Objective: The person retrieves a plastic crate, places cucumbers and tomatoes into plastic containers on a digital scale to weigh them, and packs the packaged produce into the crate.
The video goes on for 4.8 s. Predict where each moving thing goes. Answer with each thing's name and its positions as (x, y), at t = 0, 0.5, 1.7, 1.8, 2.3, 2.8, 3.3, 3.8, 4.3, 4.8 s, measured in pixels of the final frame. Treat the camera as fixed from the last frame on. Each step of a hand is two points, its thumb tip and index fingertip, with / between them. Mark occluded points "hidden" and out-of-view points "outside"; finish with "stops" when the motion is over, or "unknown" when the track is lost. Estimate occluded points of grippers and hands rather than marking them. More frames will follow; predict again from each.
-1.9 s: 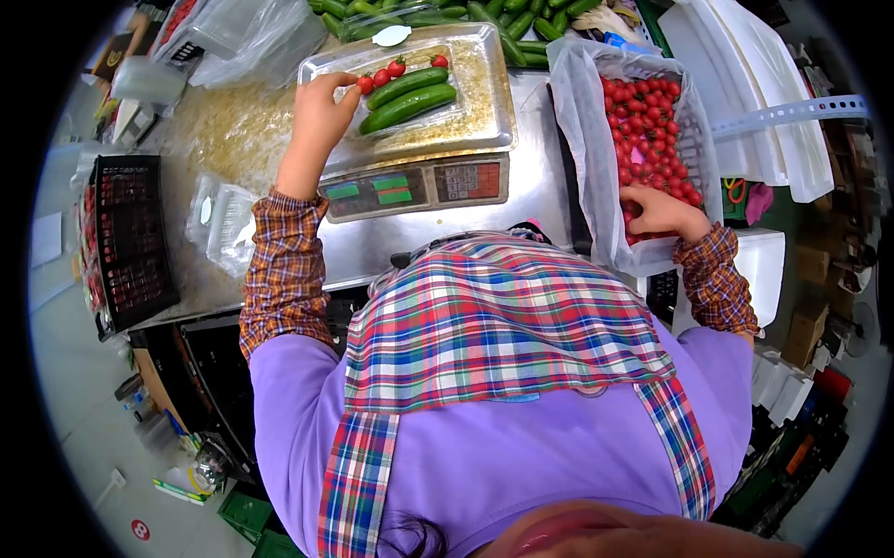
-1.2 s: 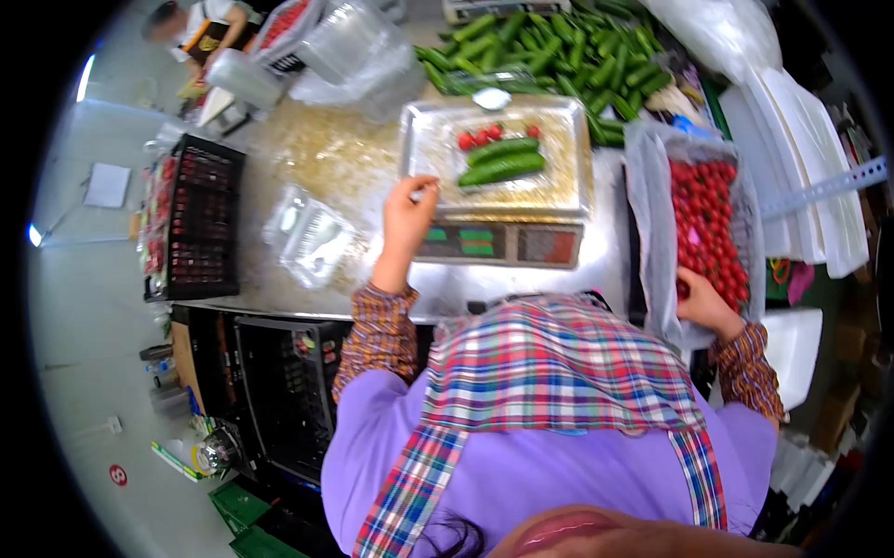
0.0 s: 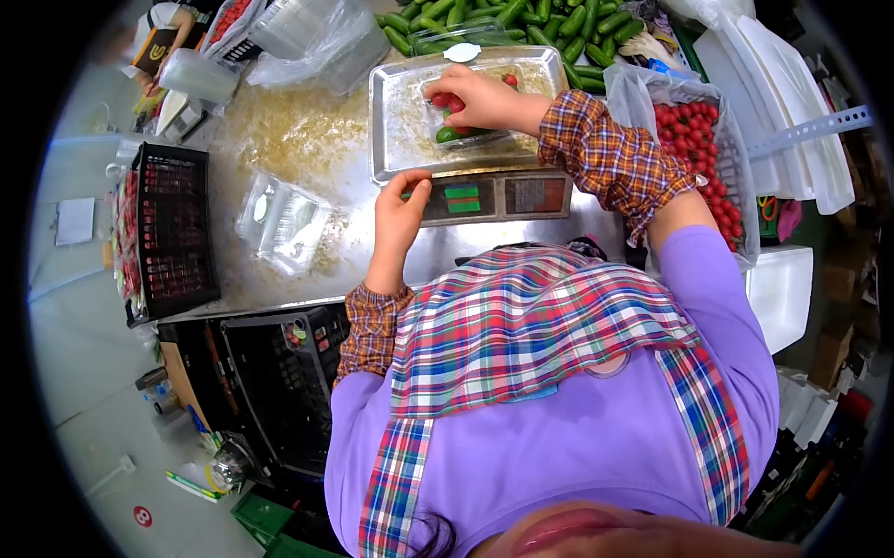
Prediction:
handful of red cherry tomatoes: (448, 102) (487, 104) (498, 121) (503, 120) (501, 134) stops
left hand: (426, 182)/(426, 174) (477, 113)/(461, 89) (417, 99)/(449, 109) (416, 100)/(448, 109) (408, 109)/(388, 88) (342, 150)/(341, 142) (375, 168)/(373, 158) (424, 131)/(416, 122) (459, 119)/(444, 116) (469, 125)/(454, 115)
right hand: (450, 121)/(430, 98) (498, 108)/(465, 81) (518, 115)/(499, 97) (516, 118)/(498, 100) (646, 116)/(645, 93) (669, 202)/(673, 180) (667, 188)/(671, 178) (663, 139)/(665, 125) (726, 170)/(739, 144) (773, 305)/(779, 304)

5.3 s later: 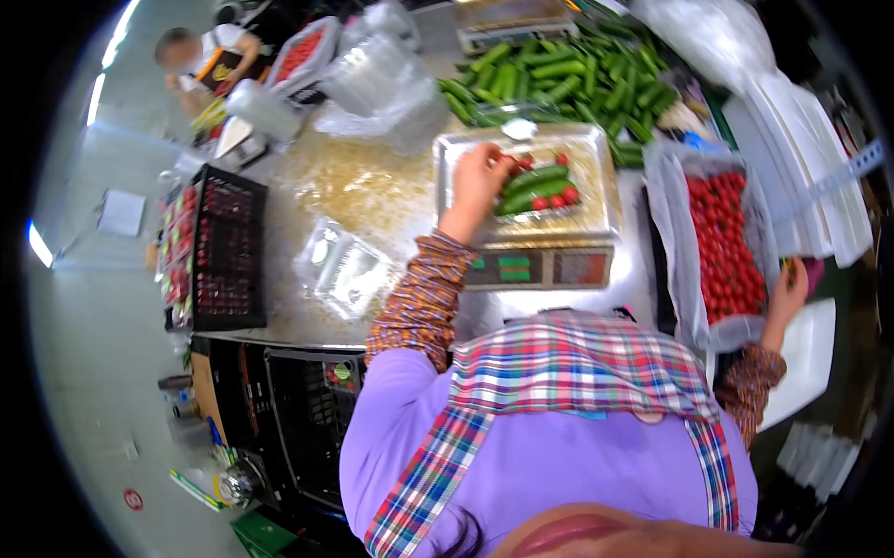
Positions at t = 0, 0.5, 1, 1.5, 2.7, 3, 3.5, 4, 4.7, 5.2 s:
clear plastic clamshell container: (532, 179) (532, 179) (532, 179) (528, 175) (562, 181) (369, 343) (328, 427) (346, 409) (363, 399) (354, 404)
left hand: (513, 162)/(501, 158) (503, 132)/(492, 132) (451, 103)/(444, 113) (460, 105)/(470, 113) (457, 198)/(458, 184) (379, 331)/(371, 319) (316, 426)/(323, 418) (358, 384)/(363, 384) (383, 395)/(397, 401) (375, 404)/(385, 412)
right hand: (787, 274)/(795, 262) (737, 251)/(737, 240) (753, 261)/(761, 244) (738, 244)/(743, 226) (562, 201)/(570, 194) (442, 334)/(445, 319) (470, 327)/(464, 320) (488, 322)/(484, 317) (471, 335)/(468, 332) (478, 336)/(473, 333)

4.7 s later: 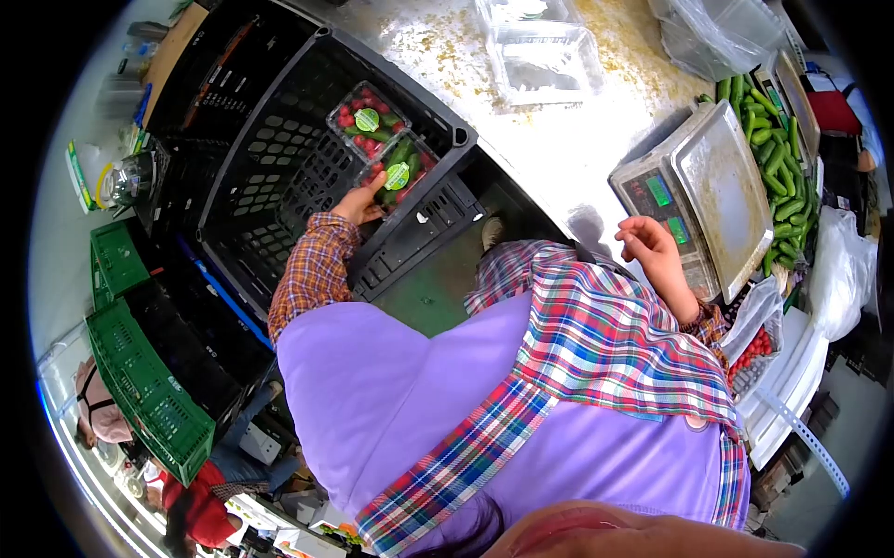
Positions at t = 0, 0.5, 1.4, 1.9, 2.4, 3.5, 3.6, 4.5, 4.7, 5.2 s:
clear plastic clamshell container: (395, 172) (389, 175) (415, 149) (672, 136) hidden hidden hidden hidden hidden hidden
clear plastic clamshell container: (541, 49) (541, 49) (541, 49) (541, 49) (552, 8) (729, 173) stops
pair of green cucumbers: hidden hidden hidden hidden hidden hidden hidden hidden (829, 219) (844, 230)
left hand: (382, 173)/(382, 190) (359, 176)/(363, 194) (391, 178)/(379, 184) (372, 84)/(362, 77) (569, 56)/(556, 49) (772, 251)/(781, 237) (792, 249)/(796, 234) (831, 230)/(830, 193) (823, 239)/(836, 214) (843, 246)/(847, 233)
right hand: (626, 235)/(622, 228) (623, 239)/(618, 229) (616, 234)/(611, 225) (758, 367)/(766, 356) (768, 447)/(774, 444) (759, 324)/(771, 314) (758, 324)/(769, 317) (767, 325)/(773, 319) stops

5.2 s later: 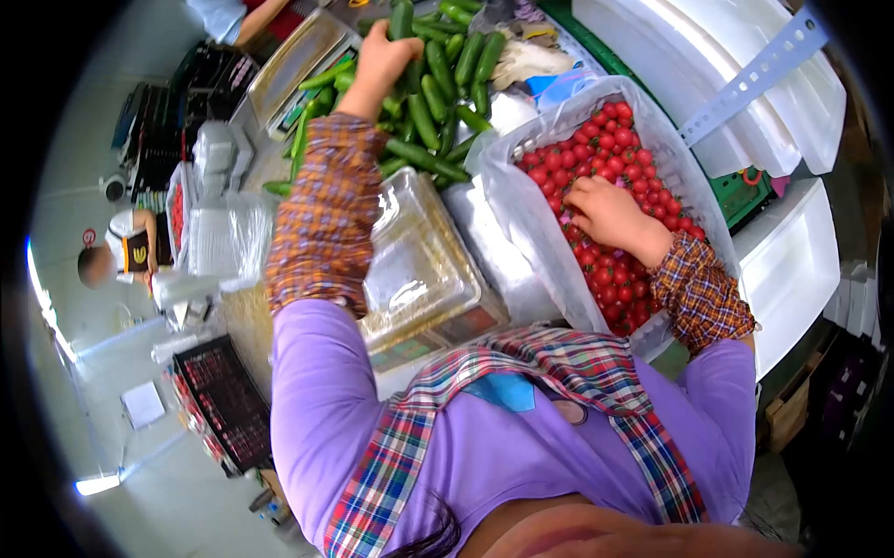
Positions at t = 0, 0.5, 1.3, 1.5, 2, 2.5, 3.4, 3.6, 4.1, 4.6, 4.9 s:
pair of green cucumbers: (401, 31) (408, 280) (402, 305) (402, 305) (402, 305) (408, 291) (412, 285) (416, 281) (409, 284) stops
handful of red cherry tomatoes: hidden hidden hidden hidden hidden hidden hidden (603, 286) (519, 350) (421, 320) (409, 313)
left hand: (416, 45)/(399, 28) (403, 313)/(407, 273) (337, 350)/(326, 340) (348, 358)/(337, 347) (334, 379)/(328, 369) (390, 306)/(383, 297) (417, 305)/(387, 284) (420, 306)/(393, 272) (461, 352)/(448, 320) (382, 294)/(363, 276) (394, 310)/(382, 291)
right hand: (580, 219)/(571, 203) (577, 237)/(569, 221) (577, 275)/(567, 260) (578, 294)/(569, 275) (577, 323)/(566, 303) (592, 300)/(594, 294) (604, 302)/(609, 286) (599, 265)/(602, 272) (517, 315)/(500, 322) (405, 312)/(415, 305) (414, 322)/(395, 311)

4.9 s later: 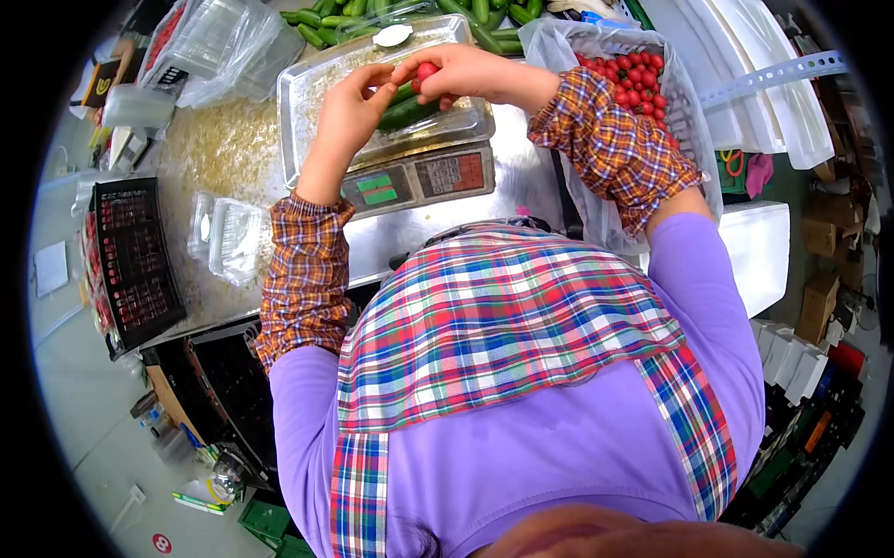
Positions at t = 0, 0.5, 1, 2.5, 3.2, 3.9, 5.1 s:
handful of red cherry tomatoes: (425, 75) (419, 59) (424, 112) stops
left hand: (394, 87)/(387, 69) (384, 90)/(387, 88) (397, 123)/(396, 112) (450, 130)/(450, 126) (479, 153)/(480, 149) (475, 172)/(476, 169) (437, 101)/(436, 94)
right hand: (419, 94)/(398, 84) (399, 77)/(398, 72) (453, 106)/(435, 95) (595, 95)/(592, 82) (573, 108)/(572, 81) (581, 141)/(577, 114) (456, 63)/(433, 89)

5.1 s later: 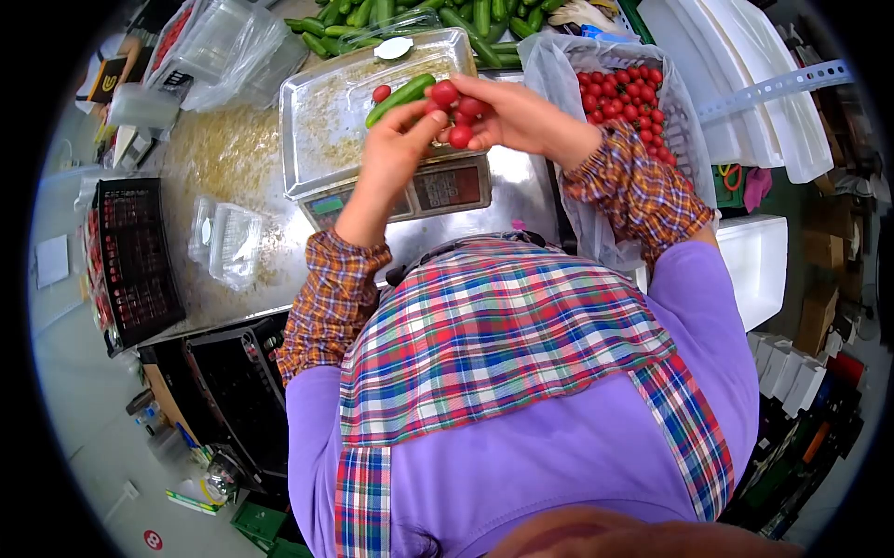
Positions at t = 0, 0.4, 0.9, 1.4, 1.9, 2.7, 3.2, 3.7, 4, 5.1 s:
handful of red cherry tomatoes: (454, 112) (427, 100) (439, 117) stops
red cherry tomato: hidden hidden hidden hidden hidden (415, 109) (408, 110) (401, 94) stops
left hand: (439, 114)/(438, 107) (371, 98)/(358, 84) (380, 103)/(368, 90) (308, 125)/(298, 115) (267, 163)/(265, 154) (385, 127)/(371, 114) (377, 127)/(372, 110) (398, 113)/(398, 110) (335, 217)/(340, 222) (378, 291)/(376, 297)
right hand: (459, 77)/(436, 102) (435, 85)/(416, 69) (452, 82)/(433, 60) (544, 76)/(541, 63) (595, 166)/(590, 148) (414, 77)/(410, 57) (407, 108)/(409, 88) (417, 80)/(412, 53) (556, 83)/(556, 70) (601, 161)/(605, 153)

